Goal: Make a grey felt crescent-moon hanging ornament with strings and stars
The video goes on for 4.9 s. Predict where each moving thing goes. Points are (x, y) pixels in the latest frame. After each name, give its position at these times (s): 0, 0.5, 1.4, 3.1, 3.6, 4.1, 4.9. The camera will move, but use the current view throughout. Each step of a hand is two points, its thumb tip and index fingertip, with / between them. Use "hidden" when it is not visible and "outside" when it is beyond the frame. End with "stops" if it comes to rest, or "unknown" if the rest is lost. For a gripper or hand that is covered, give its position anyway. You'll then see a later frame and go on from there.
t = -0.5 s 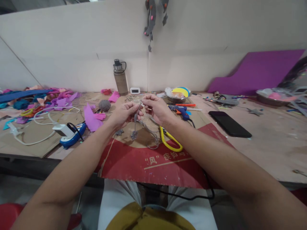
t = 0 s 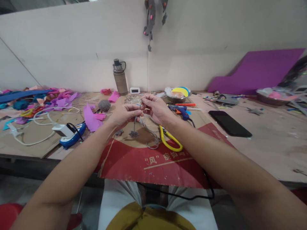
grey felt crescent moon with strings and stars: (141, 119) (140, 120) (137, 118) (132, 120) stops
blue hot glue gun: (182, 111) (182, 111) (182, 111) (157, 100) (142, 109) stops
left hand: (143, 112)/(143, 112) (143, 111)/(143, 116) (132, 109)/(134, 111) (122, 114)/(122, 118) stops
right hand: (142, 100)/(144, 101) (143, 99)/(145, 98) (140, 101)/(140, 104) (157, 113)/(157, 105) (144, 116)/(144, 112) stops

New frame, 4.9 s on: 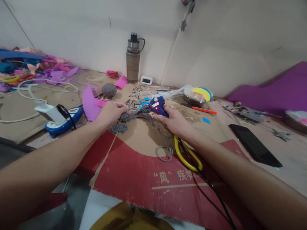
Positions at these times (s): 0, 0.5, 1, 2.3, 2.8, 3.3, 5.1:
blue hot glue gun: (156, 105) (157, 105) (156, 107) (158, 105) (158, 106) (159, 105) (152, 113)
right hand: (156, 115)/(156, 107) (156, 115)/(155, 107) (156, 117)/(153, 110) (158, 115)/(157, 107) (159, 116)/(157, 111) (161, 116)/(157, 111) (161, 119)/(152, 112)

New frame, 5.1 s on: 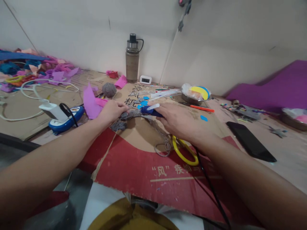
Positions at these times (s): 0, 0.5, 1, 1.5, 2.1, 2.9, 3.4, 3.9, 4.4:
blue hot glue gun: (150, 111) (161, 99) (174, 102) (176, 103) (165, 95) (186, 109) stops
left hand: (128, 109)/(128, 112) (129, 109)/(128, 113) (129, 107)/(128, 112) (128, 101)/(128, 105) (130, 106)/(129, 110) (138, 102)/(137, 105) (140, 105)/(138, 108) (138, 111)/(136, 113) (143, 109)/(140, 115)
right hand: (159, 117)/(150, 110) (160, 109)/(159, 106) (172, 108)/(173, 110) (176, 106)/(176, 110) (166, 105)/(167, 99) (143, 107)/(142, 88) (143, 99)/(142, 100) (144, 105)/(143, 107) (144, 106)/(141, 107)

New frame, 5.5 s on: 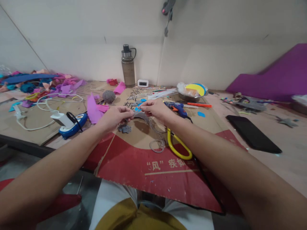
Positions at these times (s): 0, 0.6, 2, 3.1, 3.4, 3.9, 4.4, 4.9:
left hand: (135, 114)/(133, 117) (130, 117)/(130, 118) (131, 118)/(130, 120) (130, 118)/(129, 120) stops
right hand: (141, 108)/(140, 109) (140, 113)/(140, 114) (137, 111)/(138, 112) (138, 112)/(139, 112) (138, 113)/(138, 113) (142, 112)/(135, 112) (141, 116)/(138, 118) (144, 114)/(139, 115)

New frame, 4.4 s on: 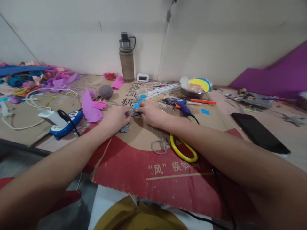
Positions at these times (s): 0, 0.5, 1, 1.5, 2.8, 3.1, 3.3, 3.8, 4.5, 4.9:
blue hot glue gun: (181, 104) (181, 104) (181, 104) (181, 104) (162, 101) (157, 105) (153, 107) (152, 109) (154, 106) (152, 107)
right hand: (141, 113)/(137, 115) (144, 111)/(139, 113) (144, 113)/(135, 113) (145, 114)/(136, 115) (165, 113)/(163, 108) (157, 114)/(156, 112) (155, 115)/(155, 117) (154, 116)/(156, 119) (156, 114)/(158, 116) (154, 115)/(156, 115)

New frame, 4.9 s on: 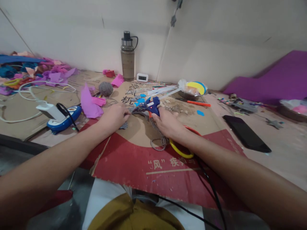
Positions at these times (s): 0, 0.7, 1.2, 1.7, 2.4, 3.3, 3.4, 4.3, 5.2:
blue hot glue gun: (152, 106) (151, 105) (151, 106) (153, 106) (153, 105) (158, 102) (161, 101) (182, 103) (184, 106)
left hand: (128, 114)/(129, 116) (128, 114)/(129, 116) (128, 114)/(129, 116) (130, 114)/(129, 116) (130, 113)/(129, 115) (129, 113)/(128, 115) (130, 113)/(129, 113) (126, 105)/(123, 107) (121, 108)/(119, 109)
right hand: (154, 113)/(155, 114) (154, 113)/(154, 113) (154, 113)/(155, 113) (155, 113)/(157, 114) (155, 113)/(156, 114) (159, 110)/(160, 112) (162, 107)/(162, 111) (181, 101)/(182, 102) (157, 112)/(157, 115)

